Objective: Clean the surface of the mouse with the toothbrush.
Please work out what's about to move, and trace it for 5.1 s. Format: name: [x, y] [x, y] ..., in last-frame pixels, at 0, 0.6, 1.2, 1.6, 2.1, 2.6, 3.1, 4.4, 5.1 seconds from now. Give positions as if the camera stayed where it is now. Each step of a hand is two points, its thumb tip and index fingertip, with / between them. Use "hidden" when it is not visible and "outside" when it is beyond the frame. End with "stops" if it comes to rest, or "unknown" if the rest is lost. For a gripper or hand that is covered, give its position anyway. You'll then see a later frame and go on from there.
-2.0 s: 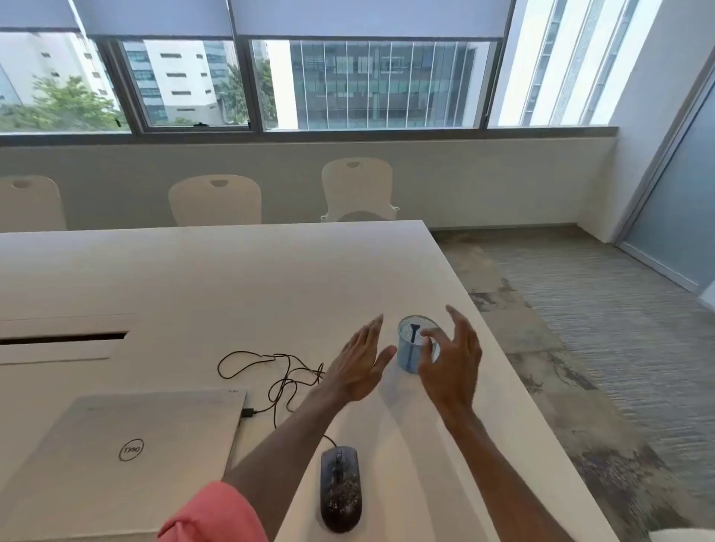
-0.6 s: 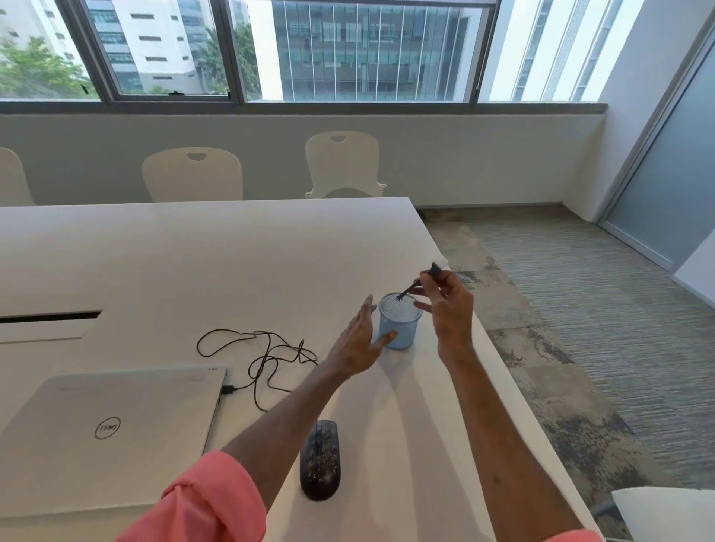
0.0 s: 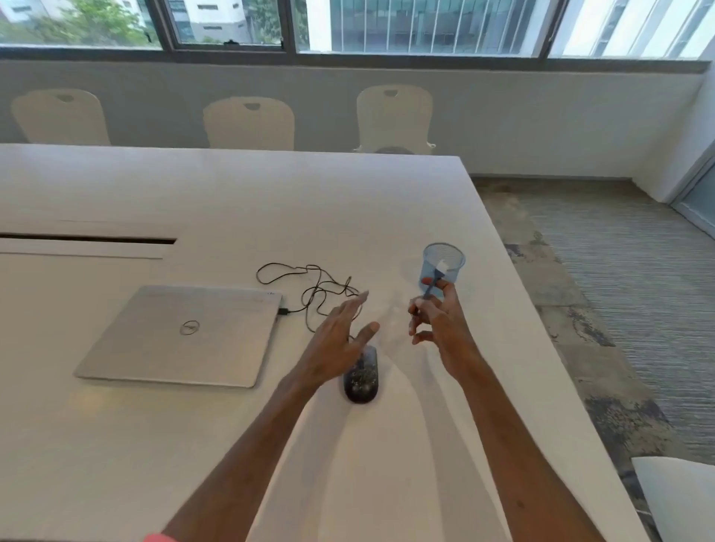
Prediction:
small blue brush with white bristles: [429, 291] [403, 327] [396, 335] [396, 335] [400, 333] [400, 396] [374, 523] outside outside
black wired computer mouse: [361, 374] [361, 374] [360, 372] [360, 372] [363, 382] [358, 451] outside outside outside
left hand: [375, 323]/[364, 290] [364, 411]/[338, 332] [369, 409]/[349, 332] [370, 406]/[352, 335] [373, 423]/[351, 346] [370, 502]/[344, 400] outside/[322, 497] outside outside
right hand: [419, 301]/[420, 284] [409, 340]/[396, 347] [401, 347]/[390, 356] [400, 347]/[390, 354] [411, 345]/[403, 349] [423, 407]/[415, 414] [409, 535]/outside outside outside

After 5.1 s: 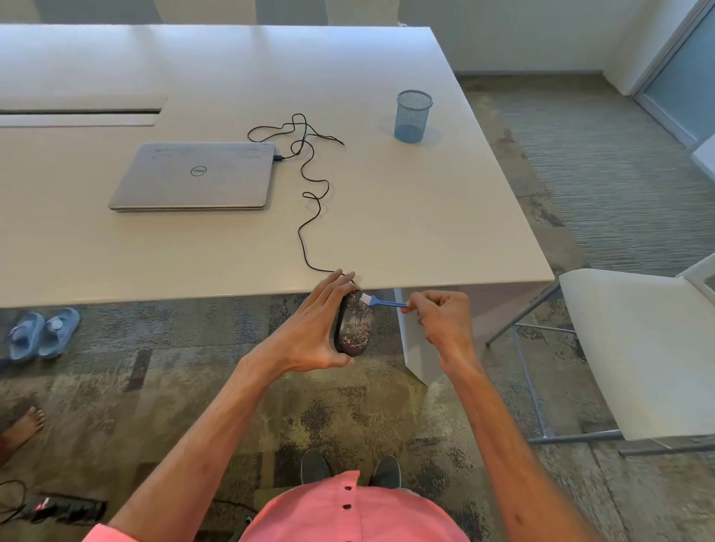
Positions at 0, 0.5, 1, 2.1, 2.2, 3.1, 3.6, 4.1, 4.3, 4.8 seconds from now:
small blue brush with white bristles: [390, 304] [387, 301] [394, 299] [384, 295] [386, 301] [392, 297] [392, 296] [391, 295] [410, 298] [407, 315]
black wired computer mouse: [354, 324] [353, 320] [349, 315] [350, 307] [351, 305] [354, 300] stops
left hand: [359, 356]/[356, 279] [359, 352]/[353, 276] [355, 348]/[348, 274] [359, 339]/[347, 265] [358, 338]/[347, 264] [363, 334]/[348, 260] [369, 334]/[352, 260] [370, 331]/[349, 257] [370, 335]/[348, 262] [374, 337]/[350, 263]
right hand: [414, 302]/[409, 315] [412, 299]/[403, 310] [419, 297]/[411, 308] [402, 290]/[395, 300] [403, 290]/[397, 300] [417, 296]/[410, 307] [414, 293]/[407, 304] [412, 293]/[404, 305] [426, 293]/[419, 304] [422, 307]/[415, 319]

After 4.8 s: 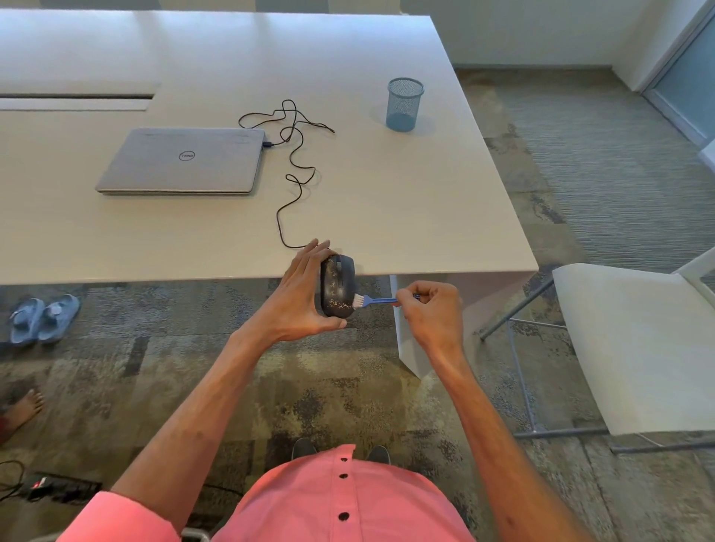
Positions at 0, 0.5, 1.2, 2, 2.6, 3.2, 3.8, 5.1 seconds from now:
small blue brush with white bristles: [384, 301] [376, 301] [392, 304] [365, 310] [374, 300] [357, 307] [338, 306] [335, 285]
black wired computer mouse: [337, 286] [336, 281] [335, 282] [339, 284] [343, 278] [344, 276] [338, 270] [331, 269]
left hand: [351, 321]/[331, 248] [352, 316]/[328, 243] [353, 318]/[324, 247] [356, 320]/[327, 248] [360, 313]/[333, 243] [361, 306]/[327, 239] [355, 302]/[322, 232] [354, 296]/[317, 230]
right hand: [399, 292]/[391, 304] [393, 296]/[387, 309] [407, 301]/[401, 309] [380, 307]/[375, 313] [390, 298]/[386, 303] [361, 308]/[367, 321] [343, 301]/[348, 316] [342, 292]/[347, 306]

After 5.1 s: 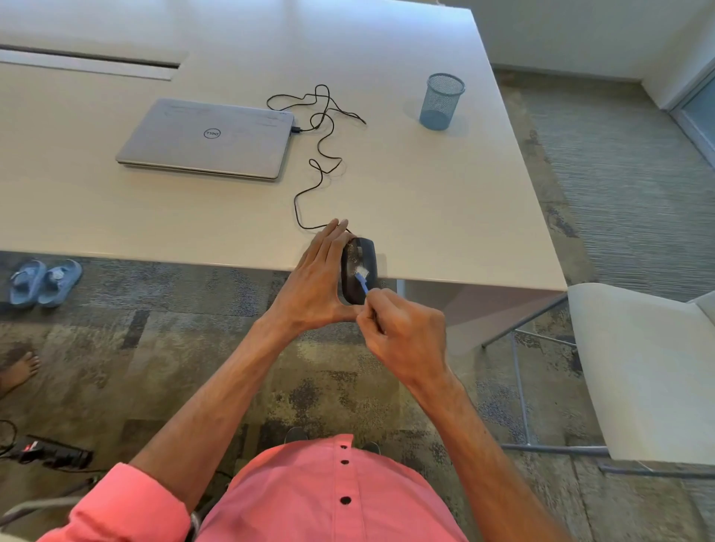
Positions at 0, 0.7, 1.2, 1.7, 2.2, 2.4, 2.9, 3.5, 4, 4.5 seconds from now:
small blue brush with white bristles: [365, 289] [362, 294] [373, 273] [371, 273] [353, 291] [377, 256] [363, 265] [380, 253] [364, 292] [359, 301]
left hand: [381, 302]/[347, 228] [377, 308]/[350, 238] [369, 313]/[350, 239] [366, 311]/[346, 237] [370, 297]/[345, 236] [368, 306]/[345, 233] [370, 305]/[351, 237] [372, 310]/[354, 237] [369, 305]/[352, 240] [370, 303]/[348, 235]
right hand: [371, 298]/[376, 313] [368, 304]/[372, 317] [386, 279]/[386, 291] [384, 277]/[382, 284] [364, 288]/[366, 299] [390, 262]/[390, 271] [383, 283]/[377, 273] [395, 264]/[390, 256] [383, 285]/[379, 290] [370, 291]/[371, 294]

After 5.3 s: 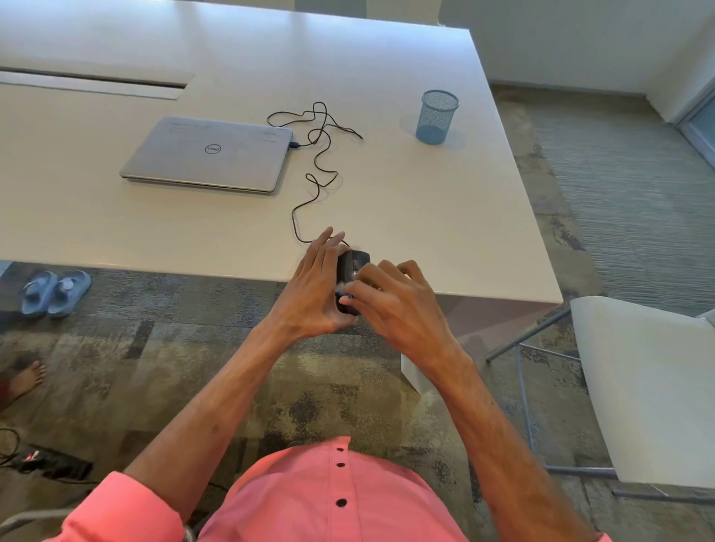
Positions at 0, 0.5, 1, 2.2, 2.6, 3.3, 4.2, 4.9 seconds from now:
small blue brush with white bristles: [344, 296] [347, 275] [335, 289] [363, 242] [359, 263] [350, 241] [355, 287] [343, 267]
black wired computer mouse: [351, 277] [348, 281] [340, 278] [341, 272] [338, 271] [335, 269] [333, 255] [335, 262]
left hand: [361, 307]/[343, 244] [361, 310]/[338, 240] [355, 311]/[331, 240] [350, 307]/[330, 233] [347, 305]/[327, 234] [347, 302]/[326, 232] [353, 289]/[318, 220] [349, 297]/[319, 226]
right hand: [349, 292]/[355, 288] [355, 278]/[358, 274] [345, 293]/[342, 285] [378, 230]/[374, 243] [370, 245]/[370, 262] [356, 237]/[356, 238] [361, 278]/[360, 283] [351, 266]/[350, 265]

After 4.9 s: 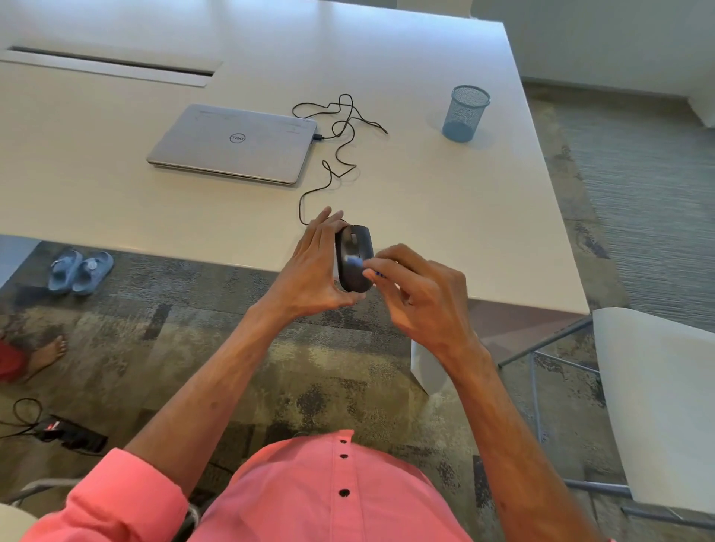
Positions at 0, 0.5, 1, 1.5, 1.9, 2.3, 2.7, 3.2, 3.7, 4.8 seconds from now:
small blue brush with white bristles: [364, 265] [382, 277] [381, 283] [386, 268] [386, 250] [386, 276] [381, 277] [370, 253] stops
right hand: [373, 264]/[372, 263] [391, 259]/[394, 270] [387, 275]/[385, 282] [398, 269]/[393, 269] [399, 255]/[396, 249] [398, 268]/[396, 272] [397, 266]/[391, 273] [399, 246]/[384, 252] [398, 250]/[382, 255] [377, 256]/[375, 253]

